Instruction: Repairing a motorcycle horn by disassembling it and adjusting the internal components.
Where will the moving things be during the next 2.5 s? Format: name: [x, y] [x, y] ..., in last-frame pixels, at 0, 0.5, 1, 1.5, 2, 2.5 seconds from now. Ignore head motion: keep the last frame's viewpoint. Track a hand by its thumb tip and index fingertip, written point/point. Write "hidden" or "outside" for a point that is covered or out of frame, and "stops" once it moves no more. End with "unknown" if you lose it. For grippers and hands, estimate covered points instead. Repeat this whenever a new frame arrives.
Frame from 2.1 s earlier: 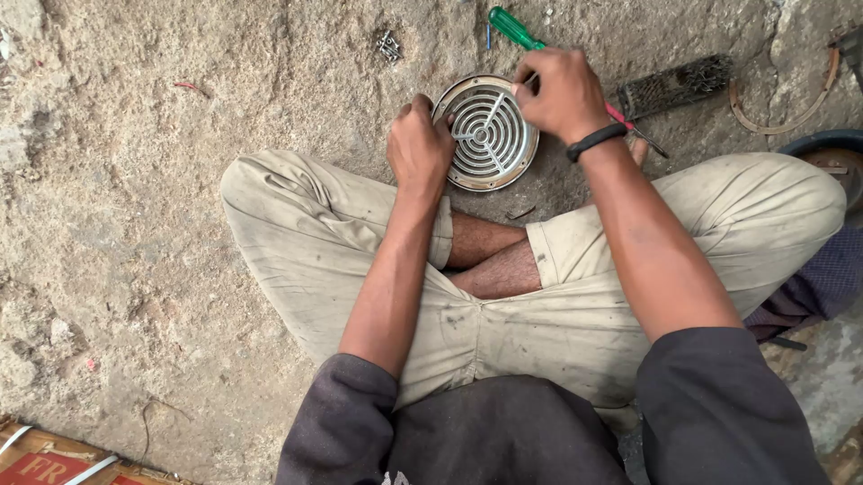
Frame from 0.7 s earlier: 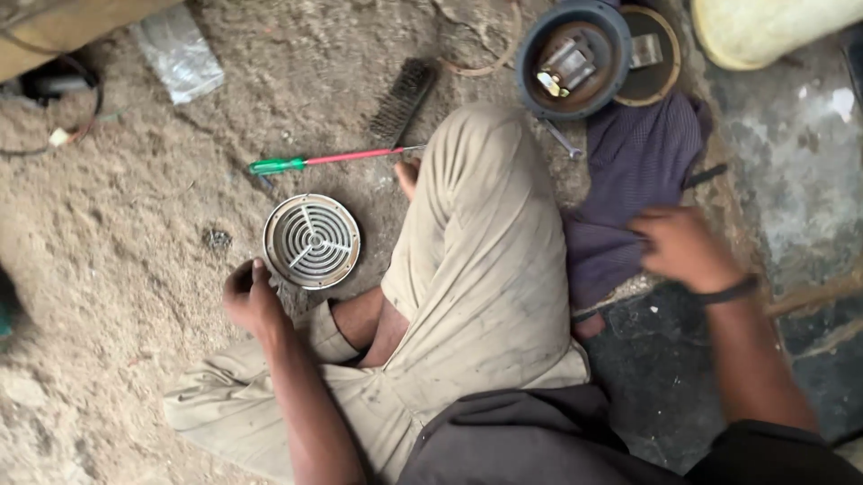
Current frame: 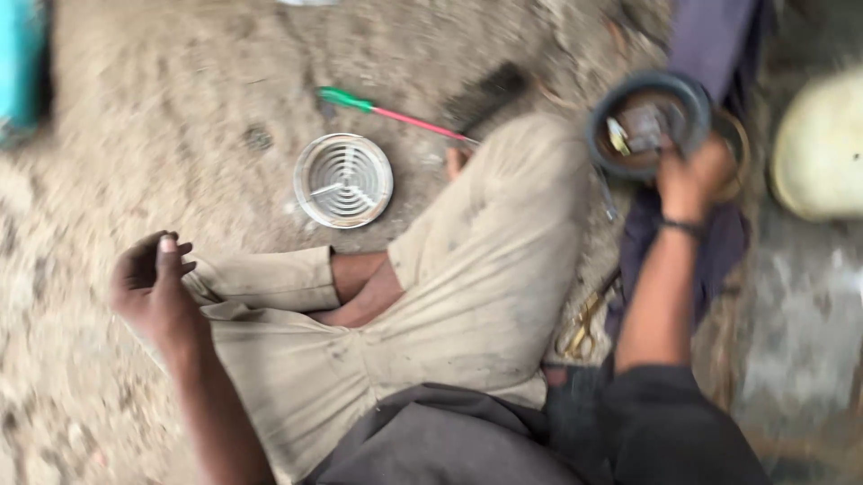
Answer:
round blue-grey horn housing with coil: [647, 125] [675, 145] [448, 181] [246, 239] [262, 240] [253, 249]
left hand: [167, 243]/[164, 236] [147, 290]/[148, 279] [153, 259]/[197, 240] [170, 243]/[190, 231] [193, 239]/[214, 258] [193, 252]/[193, 242]
right hand: [663, 144]/[680, 132] [677, 143]/[690, 117] [367, 186]/[376, 136] [225, 225]/[211, 199] [246, 218]/[224, 197] [265, 189]/[254, 173]

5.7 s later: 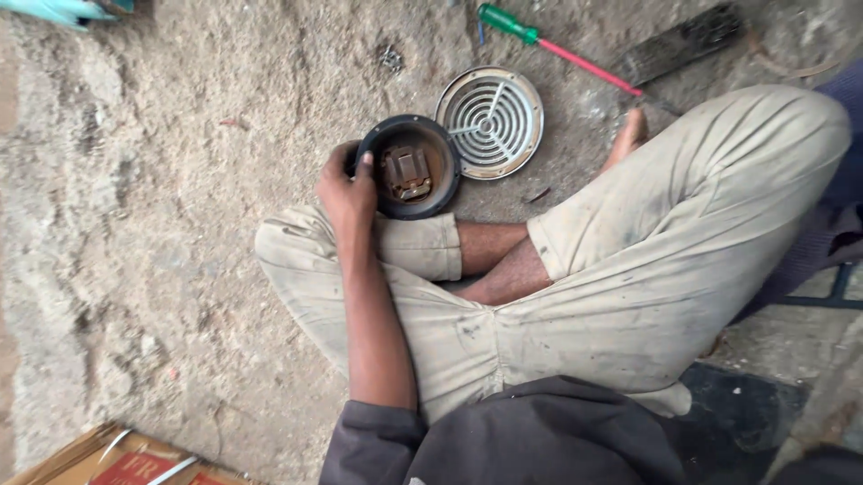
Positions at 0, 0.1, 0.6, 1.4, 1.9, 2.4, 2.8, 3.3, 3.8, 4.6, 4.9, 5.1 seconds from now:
round blue-grey horn housing with coil: [407, 167] [406, 170] [371, 164] [371, 164] [371, 164] [398, 175] [375, 144] [408, 169] [408, 172] [388, 149] stops
dark horn diaphragm disc with tan gasket: hidden [799, 193] [470, 191] [429, 130] [460, 144] [447, 166] [422, 161] [421, 163] [422, 165] stops
left hand: [366, 157]/[357, 145] [359, 155]/[351, 144] [419, 177]/[416, 160] [433, 181]/[423, 176] [397, 170]/[384, 159] [380, 155]/[377, 163] [376, 154]/[375, 166] [372, 150]/[375, 160] [375, 153]/[374, 160] [381, 169]/[382, 165] [384, 174]/[383, 169] [387, 176]/[386, 174]

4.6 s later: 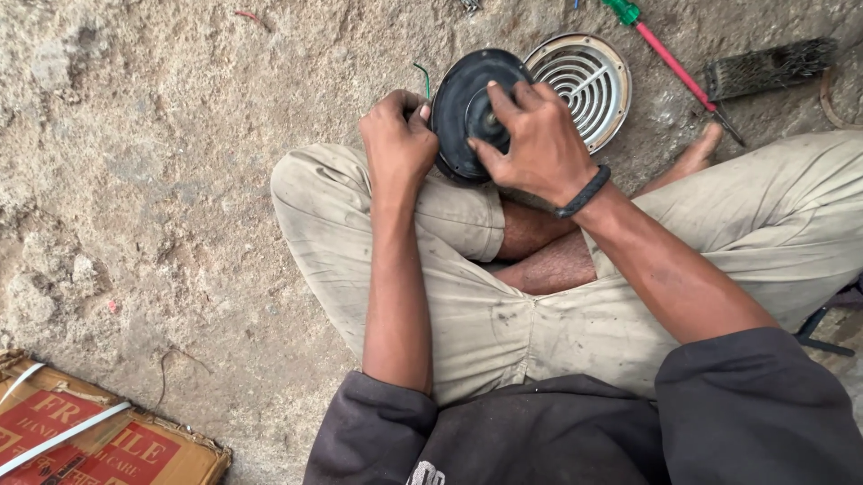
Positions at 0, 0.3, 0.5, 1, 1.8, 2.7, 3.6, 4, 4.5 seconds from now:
dark horn diaphragm disc with tan gasket: [483, 117] [484, 122] [483, 119] [481, 116] [482, 116] [480, 113] [481, 113] [479, 118] [467, 129]
left hand: [420, 108]/[422, 103] [422, 114]/[421, 109] [425, 119]/[423, 115] [427, 119]/[425, 114] [427, 118]/[432, 114] [435, 125]/[432, 116] [435, 130]/[429, 109] [430, 128]/[426, 106] [412, 122]/[411, 97]
right hand: [481, 148]/[499, 85] [478, 150]/[498, 93] [475, 145]/[491, 88] [471, 140]/[492, 86] [471, 136]/[493, 84] [469, 138]/[491, 87] [469, 139]/[492, 87] [468, 140]/[492, 92] [496, 113]/[516, 76]

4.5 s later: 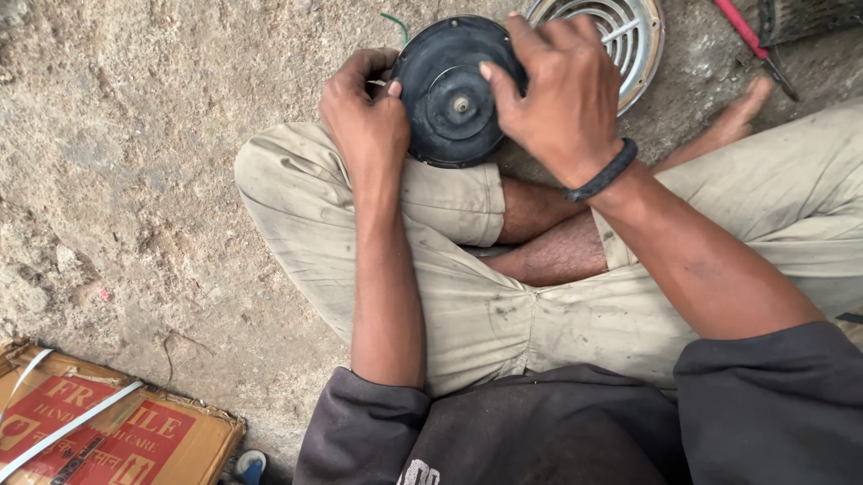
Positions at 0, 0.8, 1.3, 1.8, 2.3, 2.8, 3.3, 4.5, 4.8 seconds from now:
dark horn diaphragm disc with tan gasket: [458, 93] [455, 96] [447, 97] [443, 93] [439, 82] [446, 82] [450, 85] stops
left hand: [394, 85]/[391, 54] [395, 62]/[390, 52] [395, 60]/[388, 44] [425, 58]/[383, 28] [465, 108]/[377, 11] [440, 107]/[373, 22] [415, 91]/[379, 50] [410, 89]/[379, 44] [457, 91]/[389, 32]
right hand: [493, 74]/[516, 24] [492, 78]/[533, 77] [486, 87]/[535, 93] [482, 102]/[534, 110] [495, 89]/[538, 96] [521, 45]/[533, 38] [516, 61]/[521, 63] [509, 71]/[516, 75] [506, 73]/[516, 77]

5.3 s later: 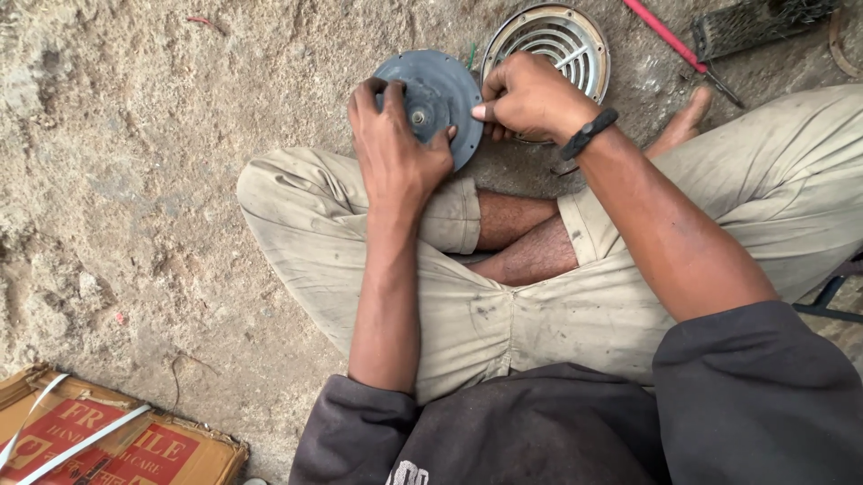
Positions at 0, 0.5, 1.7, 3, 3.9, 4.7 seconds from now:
round blue-grey horn housing with coil: hidden [441, 100] hidden [395, 107] stops
dark horn diaphragm disc with tan gasket: [425, 112] [392, 89] [390, 133] [363, 126] [392, 135] [433, 161]
left hand: [441, 134]/[394, 86] [394, 109]/[358, 66] [314, 137]/[356, 104] [300, 128]/[347, 86] [305, 163]/[357, 110] [358, 184]/[414, 145]
right hand: [474, 109]/[483, 115] [476, 69]/[472, 106] [432, 150]/[396, 81] [431, 150]/[410, 65] [432, 138]/[425, 63] [473, 93]/[456, 82]

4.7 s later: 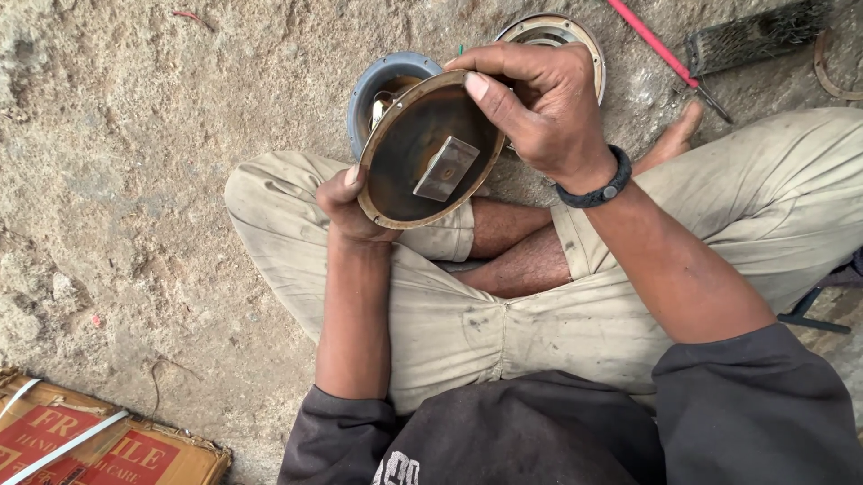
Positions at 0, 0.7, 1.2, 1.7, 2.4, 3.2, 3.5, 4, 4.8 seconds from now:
dark horn diaphragm disc with tan gasket: [431, 151] [436, 162] [433, 180] [433, 178] [439, 186] [436, 184] [433, 178] [424, 169] [424, 162]
left hand: [354, 171]/[412, 134] [348, 161]/[398, 131] [342, 155]/[394, 129] [352, 145]/[408, 124] [370, 144]/[416, 136] [366, 149]/[416, 135] [361, 143]/[412, 130] [333, 140]/[394, 117] [328, 136]/[385, 116]
right hand: [476, 81]/[458, 69] [480, 90]/[461, 76] [501, 124]/[473, 104] [503, 125]/[472, 99] [517, 128]/[481, 108] [517, 129]/[487, 106] [501, 125]/[491, 103] [516, 80]/[498, 79] [482, 106]/[494, 87]

